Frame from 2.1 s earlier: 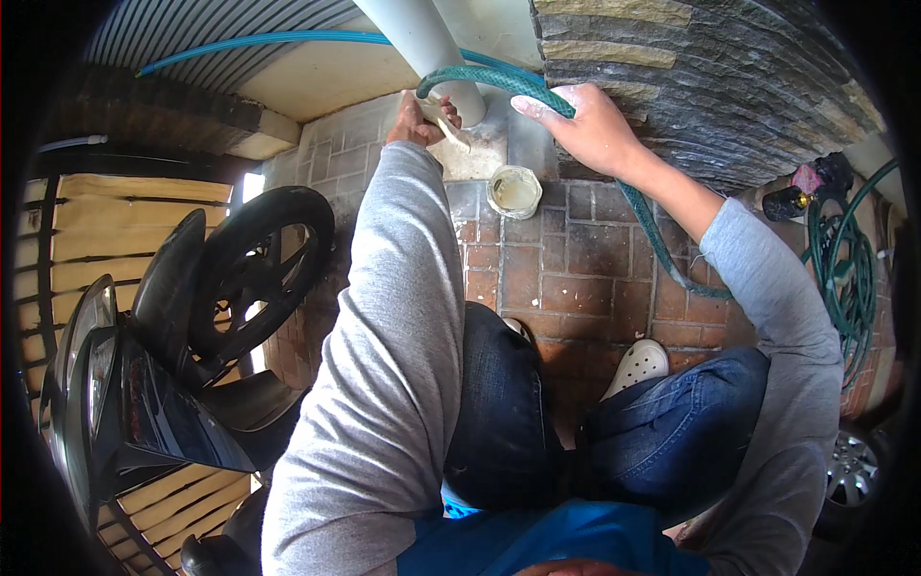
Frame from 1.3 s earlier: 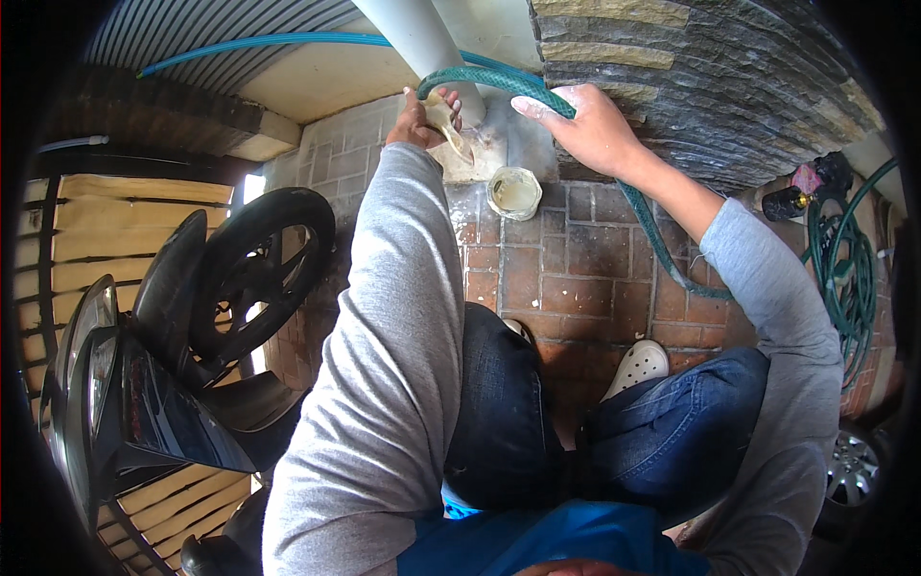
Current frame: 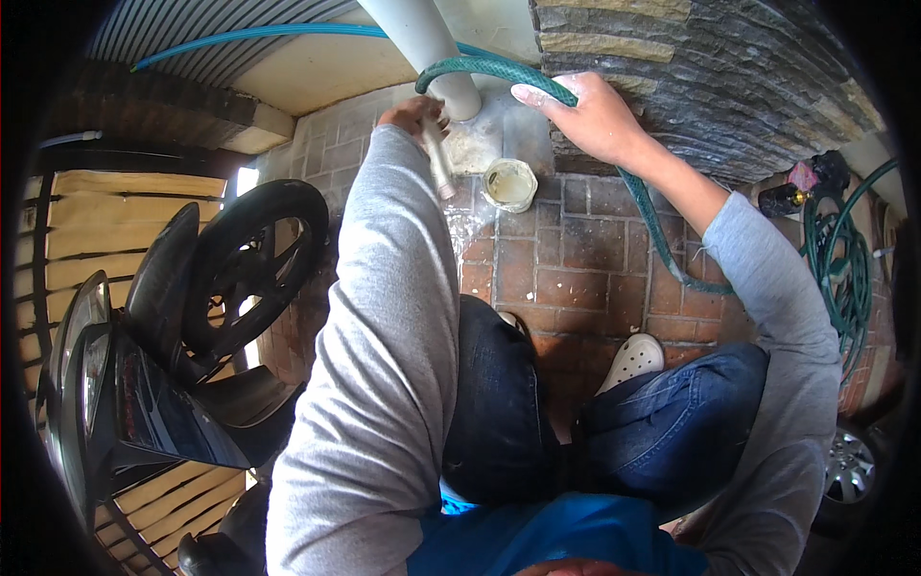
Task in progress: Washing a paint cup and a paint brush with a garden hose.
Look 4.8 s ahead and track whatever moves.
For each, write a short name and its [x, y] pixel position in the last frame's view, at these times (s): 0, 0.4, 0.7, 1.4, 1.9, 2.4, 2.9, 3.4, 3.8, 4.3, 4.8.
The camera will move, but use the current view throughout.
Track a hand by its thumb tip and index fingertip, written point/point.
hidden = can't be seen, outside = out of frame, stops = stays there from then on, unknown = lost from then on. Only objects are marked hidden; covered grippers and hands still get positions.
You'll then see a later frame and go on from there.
green garden hose: [532, 78] [564, 92] [577, 116] [578, 139] [578, 142] [575, 145] [577, 144] [577, 143] [579, 143] [581, 141] [589, 134]
paint brush: [436, 156] [373, 189] [393, 194] [446, 208] stops
left hand: [435, 102]/[437, 106] [421, 155]/[422, 153] [468, 196]/[465, 181] [495, 167]/[484, 163] [515, 193]/[514, 197] [524, 205]/[523, 195] unknown
right hand: [517, 100]/[539, 110] [561, 116]/[588, 137] [575, 139]/[608, 156] [585, 158]/[621, 158] [585, 162]/[619, 167] [582, 166]/[614, 176] [581, 166]/[613, 177] [581, 165]/[611, 177] [579, 166]/[612, 182] [578, 164]/[607, 179] [586, 159]/[601, 168]

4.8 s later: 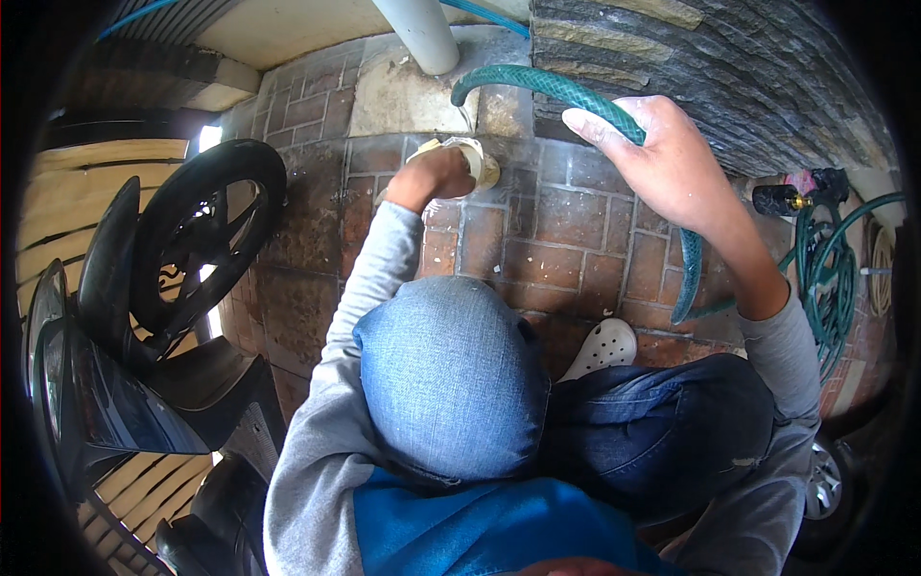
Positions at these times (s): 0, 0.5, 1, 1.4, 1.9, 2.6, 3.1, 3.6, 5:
green garden hose: [583, 98] [578, 99] [578, 93] [577, 95] [576, 98] [586, 67] [561, 93] [549, 97] [566, 89]
paint-stained clear plastic cup: [471, 166] [477, 158] [439, 135] [391, 135] [341, 116] [356, 102] [400, 111] [412, 114] [353, 113]
left hand: [465, 184]/[462, 174] [506, 174]/[440, 132] [448, 100]/[406, 90] [413, 109]/[392, 116] [384, 112]/[391, 80] [394, 112]/[336, 84] [431, 121]/[368, 100] [441, 123]/[384, 100] [381, 105]/[324, 104]
right hand: [577, 126]/[593, 139] [572, 128]/[592, 143] [571, 125]/[591, 137] [570, 128]/[586, 138] [563, 127]/[587, 143] [577, 104]/[601, 129] [558, 134]/[575, 148] [545, 141]/[555, 135] [561, 130]/[577, 129]

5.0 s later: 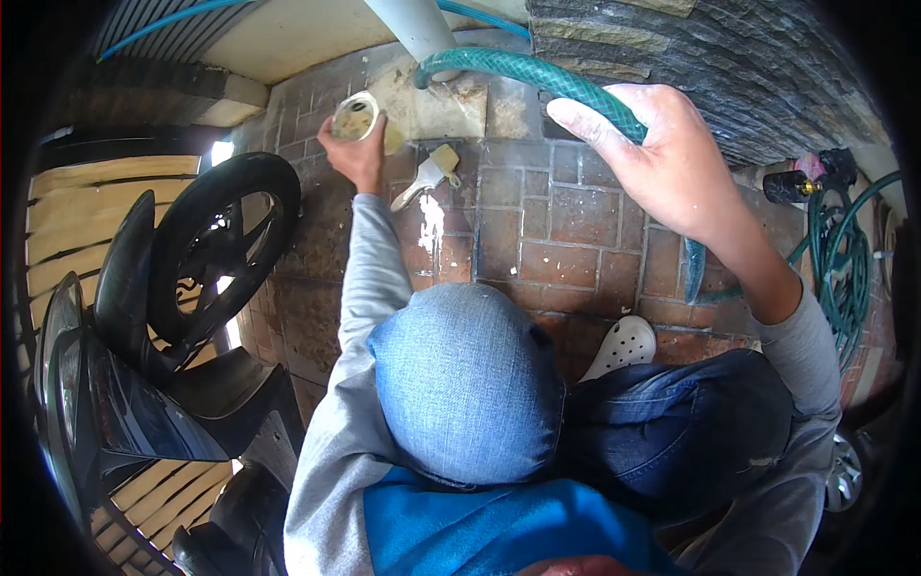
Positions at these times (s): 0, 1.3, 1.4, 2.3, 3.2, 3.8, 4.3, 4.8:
green garden hose: [567, 85] [571, 78] [572, 74] [563, 85] [575, 77] [563, 72] [560, 73] [568, 66]
paint-stained clear plastic cup: [363, 122] [261, 107] [268, 101] [414, 123] [286, 147] [371, 165] [403, 180] [358, 201]
left hand: [389, 113]/[333, 115] [294, 106]/[291, 96] [306, 96]/[307, 78] [448, 136]/[383, 105] [327, 128]/[321, 120] [384, 166]/[346, 156] [403, 193]/[371, 199] [372, 200]/[336, 182]
right hand: [565, 125]/[581, 124] [566, 112]/[593, 133] [568, 109]/[598, 137] [561, 130]/[577, 128] [564, 112]/[602, 140] [558, 110]/[586, 132] [557, 108]/[591, 140] [563, 101]/[593, 132]

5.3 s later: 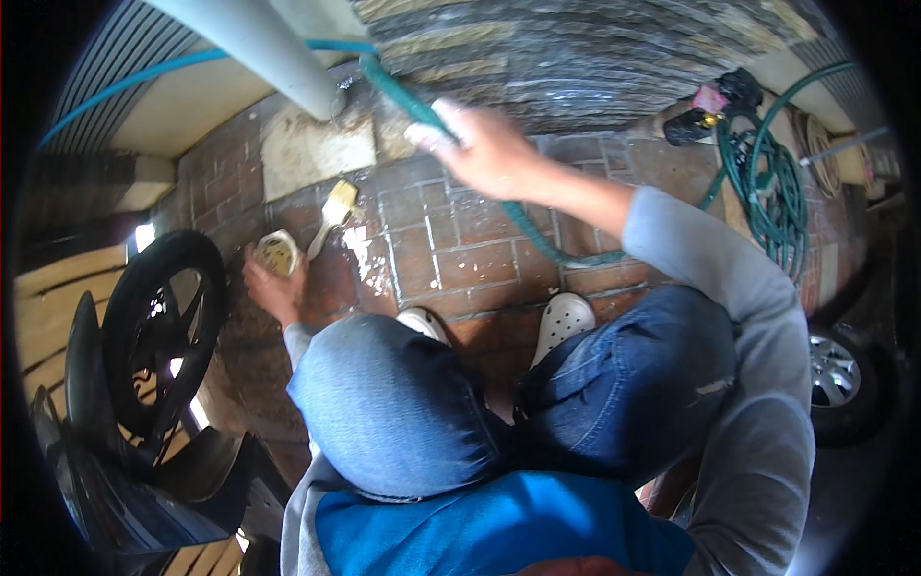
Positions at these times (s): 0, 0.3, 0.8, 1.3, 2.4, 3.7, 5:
green garden hose: [412, 105] [495, 241] stops
paint brush: [335, 213] [335, 213] [335, 213] [335, 213] [335, 213] [313, 209] [167, 252]
paint-stained clear plastic cup: [278, 255] [267, 257] [293, 220] [385, 199] [412, 177] [370, 201] [208, 238]
left hand: [297, 255]/[250, 246] [270, 251]/[222, 266] [314, 217]/[250, 212] [414, 218]/[336, 157] [312, 212]/[289, 202] [323, 200]/[332, 195] [196, 261]/[199, 269]
right hand: [414, 137]/[439, 130] [434, 148]/[438, 130] [404, 189]/[393, 190] [410, 242]/[393, 163] [408, 222]/[415, 133] [380, 243]/[379, 136] [812, 207]/[794, 186]

